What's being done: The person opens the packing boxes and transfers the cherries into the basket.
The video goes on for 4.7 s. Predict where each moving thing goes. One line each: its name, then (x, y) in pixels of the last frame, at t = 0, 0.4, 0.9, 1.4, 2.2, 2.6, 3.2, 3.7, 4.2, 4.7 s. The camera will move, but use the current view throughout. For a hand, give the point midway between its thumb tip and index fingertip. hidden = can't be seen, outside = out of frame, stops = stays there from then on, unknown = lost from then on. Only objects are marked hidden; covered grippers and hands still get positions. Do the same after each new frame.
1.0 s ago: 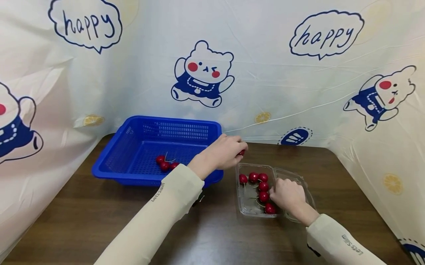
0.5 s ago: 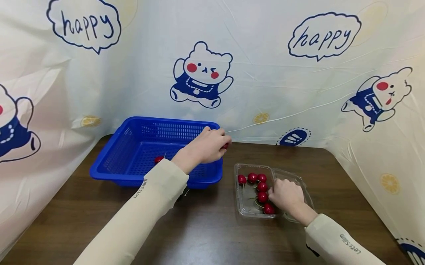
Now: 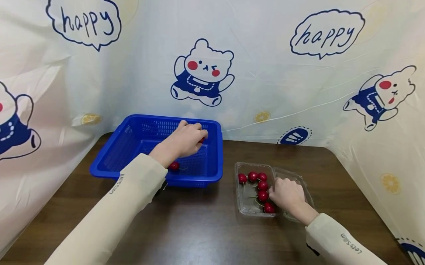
red cherry: (202, 140) (189, 141) (179, 150) (171, 150) (174, 157) (182, 142) stops
left hand: (199, 143) (186, 143) (175, 151) (167, 153) (166, 155) (165, 155) (170, 152) (178, 148) (190, 145) (211, 146)

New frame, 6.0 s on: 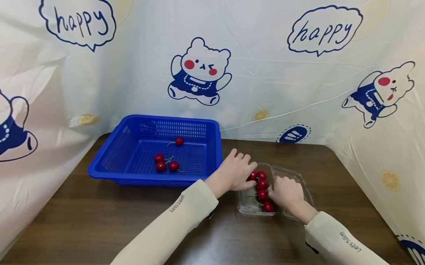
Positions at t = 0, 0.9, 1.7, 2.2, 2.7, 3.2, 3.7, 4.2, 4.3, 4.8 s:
left hand: (249, 174) (244, 184) (243, 189) (243, 190) (244, 192) (244, 193) (245, 192) (246, 189) (246, 188) (248, 183)

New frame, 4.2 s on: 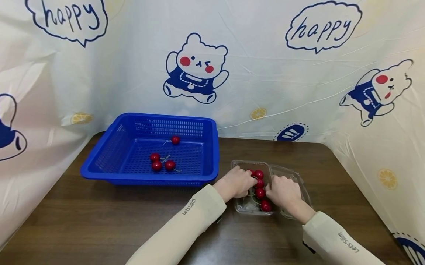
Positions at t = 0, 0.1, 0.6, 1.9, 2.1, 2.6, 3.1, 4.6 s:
red cherry: hidden hidden hidden (232, 152) (226, 148) (204, 140) (191, 137) (164, 155)
left hand: (243, 188) (244, 187) (246, 182) (230, 156) (223, 151) (201, 142) (186, 140) (159, 156)

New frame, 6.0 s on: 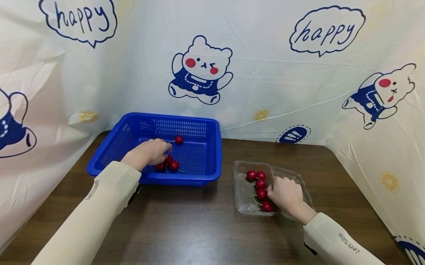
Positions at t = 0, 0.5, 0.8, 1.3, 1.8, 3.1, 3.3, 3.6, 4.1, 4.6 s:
left hand: (162, 155) (170, 146) (176, 144) (191, 145) (208, 149) (254, 185) (256, 189) (260, 195) (263, 199) (262, 200)

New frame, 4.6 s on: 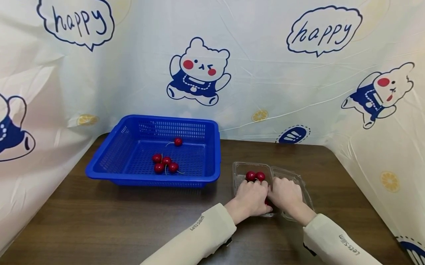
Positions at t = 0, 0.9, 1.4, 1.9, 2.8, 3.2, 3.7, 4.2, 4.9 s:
red cherry: hidden hidden hidden hidden hidden hidden hidden (261, 193) (262, 181)
left hand: (261, 201) (255, 198) (251, 197) (248, 199) (249, 200) (249, 200) (252, 198) (254, 196) (255, 182)

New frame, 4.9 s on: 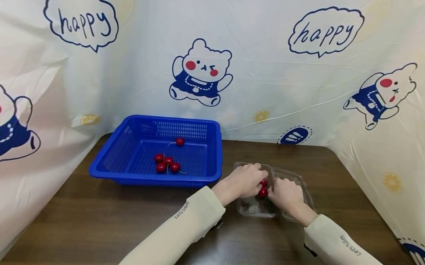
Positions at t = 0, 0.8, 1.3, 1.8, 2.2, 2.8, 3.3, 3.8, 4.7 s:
red cherry: (264, 182) (249, 165) (231, 153) (212, 144) (202, 139) (185, 140) (177, 147) (173, 153) (169, 159)
left hand: (257, 183) (244, 168) (229, 157) (210, 147) (200, 143) (183, 143) (174, 149) (170, 157) (166, 161)

